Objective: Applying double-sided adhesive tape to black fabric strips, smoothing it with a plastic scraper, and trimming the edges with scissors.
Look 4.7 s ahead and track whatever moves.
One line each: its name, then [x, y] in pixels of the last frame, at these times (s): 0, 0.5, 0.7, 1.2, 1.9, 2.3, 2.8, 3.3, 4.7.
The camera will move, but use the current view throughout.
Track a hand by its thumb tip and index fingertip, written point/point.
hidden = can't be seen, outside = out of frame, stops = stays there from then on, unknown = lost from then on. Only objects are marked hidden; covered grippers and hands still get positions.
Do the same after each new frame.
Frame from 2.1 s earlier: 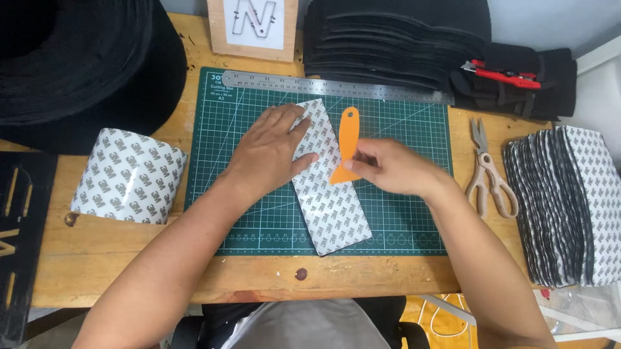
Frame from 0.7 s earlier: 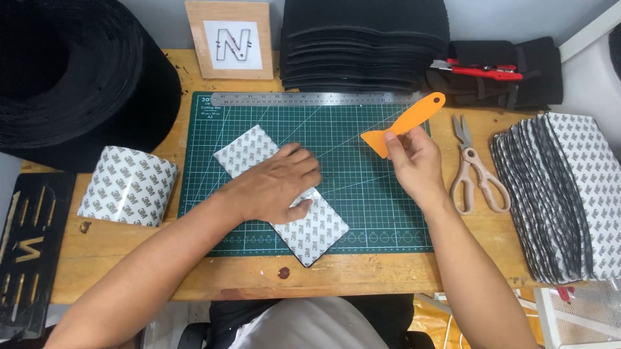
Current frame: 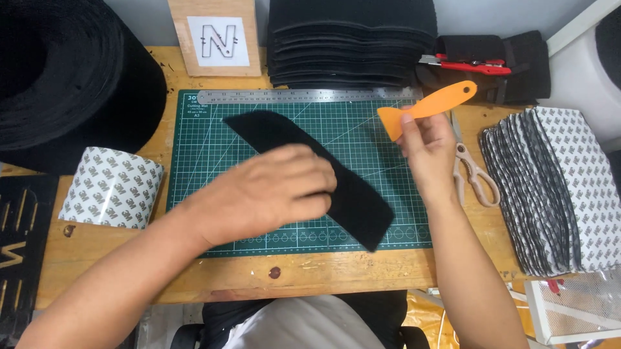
black fabric strip with tape backing: [318, 174] [291, 184] [296, 189] [298, 189] [298, 190] [296, 190] [295, 189] [297, 189] [296, 179]
orange plastic scraper: [425, 109] [375, 139] [357, 143] [302, 131] [312, 166] [326, 192] [343, 231] [360, 267] [326, 179]
left hand: [308, 202]/[326, 203] [277, 181]/[267, 144] [284, 182]/[284, 156] [276, 147]/[279, 127] [274, 149]/[280, 130] [289, 151]/[279, 129] [295, 157]/[278, 128] [299, 154]/[278, 123] [295, 156]/[291, 132]
right hand: [406, 117]/[405, 110] [360, 147]/[356, 139] [338, 147]/[334, 139] [298, 134]/[287, 128] [311, 166]/[293, 164] [323, 192]/[306, 189] [349, 228]/[322, 220] [362, 261]/[332, 250] [329, 180]/[308, 176]

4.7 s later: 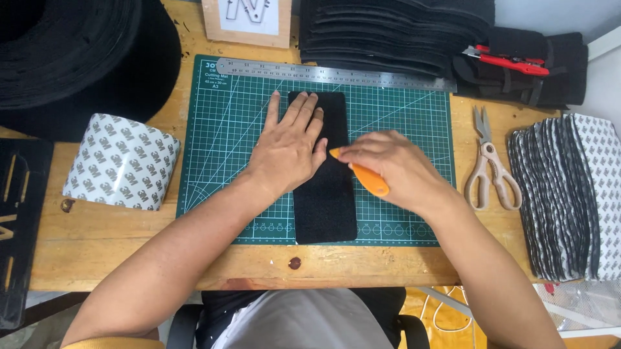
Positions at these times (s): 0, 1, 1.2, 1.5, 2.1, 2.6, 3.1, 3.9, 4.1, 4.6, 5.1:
black fabric strip with tape backing: [322, 167] [323, 168] [322, 166] [323, 163] [334, 156] [332, 154] [330, 151] [333, 151] [331, 154] [351, 174] [327, 176]
orange plastic scraper: [360, 171] [379, 275] [402, 265] [441, 186] [396, 188] [345, 181] [375, 123] [416, 82] [445, 78] [424, 92] [399, 104]
left hand: [326, 142]/[321, 115] [330, 142]/[322, 110] [330, 140]/[324, 110] [342, 166]/[336, 132] [318, 209]/[327, 151] [312, 214]/[322, 148] [311, 212]/[322, 147] [308, 210]/[324, 155] [308, 197]/[321, 164] [303, 179]/[329, 178] [334, 182]/[326, 139]
right hand: [363, 171]/[341, 165] [386, 263]/[351, 252] [380, 262]/[367, 250] [415, 184]/[409, 171] [372, 198]/[366, 183] [336, 191]/[337, 193] [370, 133]/[373, 139] [406, 91]/[405, 92] [426, 83]/[423, 80] [405, 94]/[400, 87] [381, 114]/[378, 101]

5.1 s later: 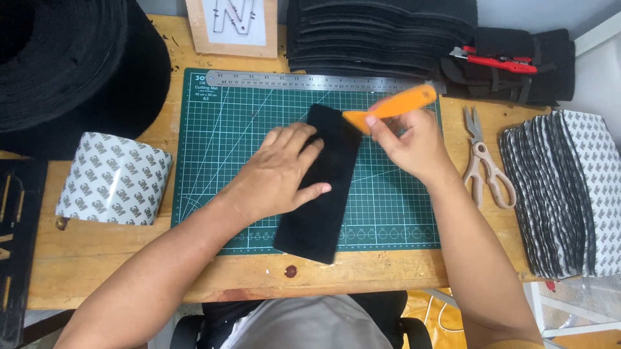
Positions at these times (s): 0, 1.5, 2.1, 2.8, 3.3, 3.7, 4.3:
black fabric strip with tape backing: [320, 182] [325, 180] [332, 175] [326, 170] [330, 165] stops
orange plastic scraper: [388, 109] [379, 106] [320, 133] [339, 80] [375, 66] [335, 113] [319, 129]
left hand: [327, 188]/[318, 145] [333, 190]/[325, 147] [340, 225]/[328, 192] [339, 220]/[327, 192] [350, 207]/[342, 167] [282, 144]/[307, 122] [285, 141]/[306, 132]
right hand: [371, 119]/[367, 107] [366, 121]/[362, 111] [317, 146]/[318, 145] [339, 92]/[342, 91] [362, 80]/[361, 70] [337, 126]/[328, 116] [326, 143]/[318, 137]

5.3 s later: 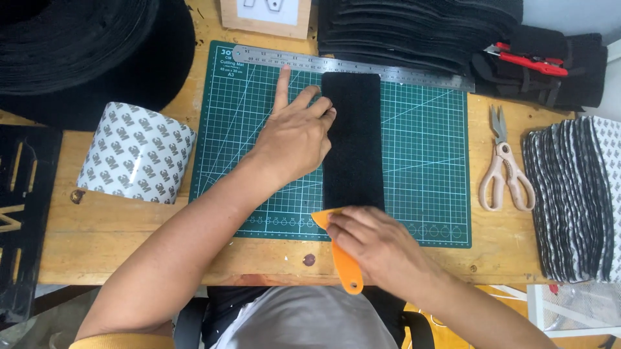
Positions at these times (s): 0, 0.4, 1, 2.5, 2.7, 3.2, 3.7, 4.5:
black fabric strip with tape backing: [352, 147] [353, 149] [352, 163] [400, 101] [401, 104] [399, 104] [429, 115] [407, 159]
orange plastic scraper: [340, 248] [391, 218] [416, 122] [479, 125] stops
left hand: [328, 135]/[331, 114] [342, 148]/[336, 113] [352, 192]/[363, 172] [334, 100]/[323, 71] [326, 98]/[318, 94] [328, 99]/[327, 93] [362, 161]/[361, 161] [364, 154]/[353, 101]
right hand: [348, 251]/[327, 229] [377, 220]/[373, 208] [390, 129]/[389, 121] [469, 109]/[464, 99] [472, 106]/[470, 98] [464, 106]/[467, 100] [488, 94]/[496, 96] [449, 116]/[469, 123]

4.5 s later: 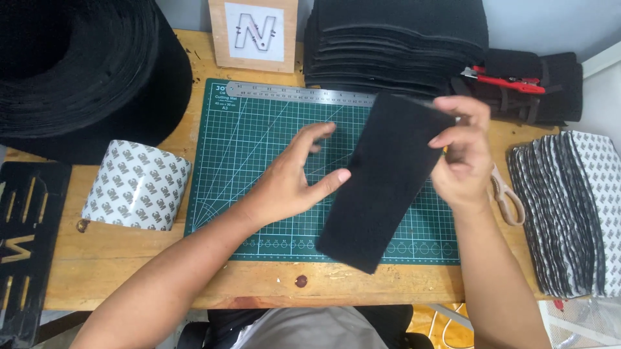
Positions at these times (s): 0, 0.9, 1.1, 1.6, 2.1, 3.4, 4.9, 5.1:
black fabric strip with tape backing: [384, 181] [359, 186] [358, 187] [353, 175] [337, 162] [312, 115] [309, 161] [305, 161]
left hand: [342, 178]/[331, 130] [342, 177]/[352, 152] [340, 180]/[354, 150] [340, 172]/[342, 140] [313, 131]/[315, 125] [343, 180]/[344, 168] [372, 155]/[375, 144] [371, 150]/[369, 145]
right hand: [420, 140]/[438, 146] [375, 152]/[366, 140] [371, 151]/[360, 138] [378, 147]/[372, 136] [357, 170]/[351, 155] [373, 169]/[361, 159] [418, 177]/[419, 165] [479, 198]/[507, 185]

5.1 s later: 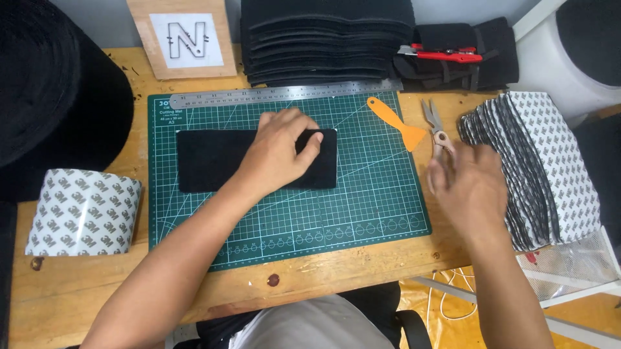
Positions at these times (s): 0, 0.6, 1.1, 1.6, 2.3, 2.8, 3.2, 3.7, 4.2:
black fabric strip with tape backing: [257, 159] [260, 165] [257, 163] [238, 148] [211, 146] [216, 149] [213, 149] stops
beige-handled scissors: [442, 142] [446, 146] [450, 144] [353, 114] [329, 152] [321, 157] stops
left hand: [319, 138]/[318, 134] [327, 153]/[321, 148] [325, 152]/[319, 149] [303, 129]/[301, 128] [274, 129]/[270, 126] [286, 137]/[282, 130] [287, 139]/[285, 132] stops
right hand: [432, 168]/[456, 152] [444, 177]/[449, 165] [443, 177]/[447, 154] [381, 145]/[344, 138] [344, 182]/[321, 167] [333, 192]/[313, 174] [330, 195]/[311, 172] [330, 195]/[310, 167] [328, 195]/[309, 167]

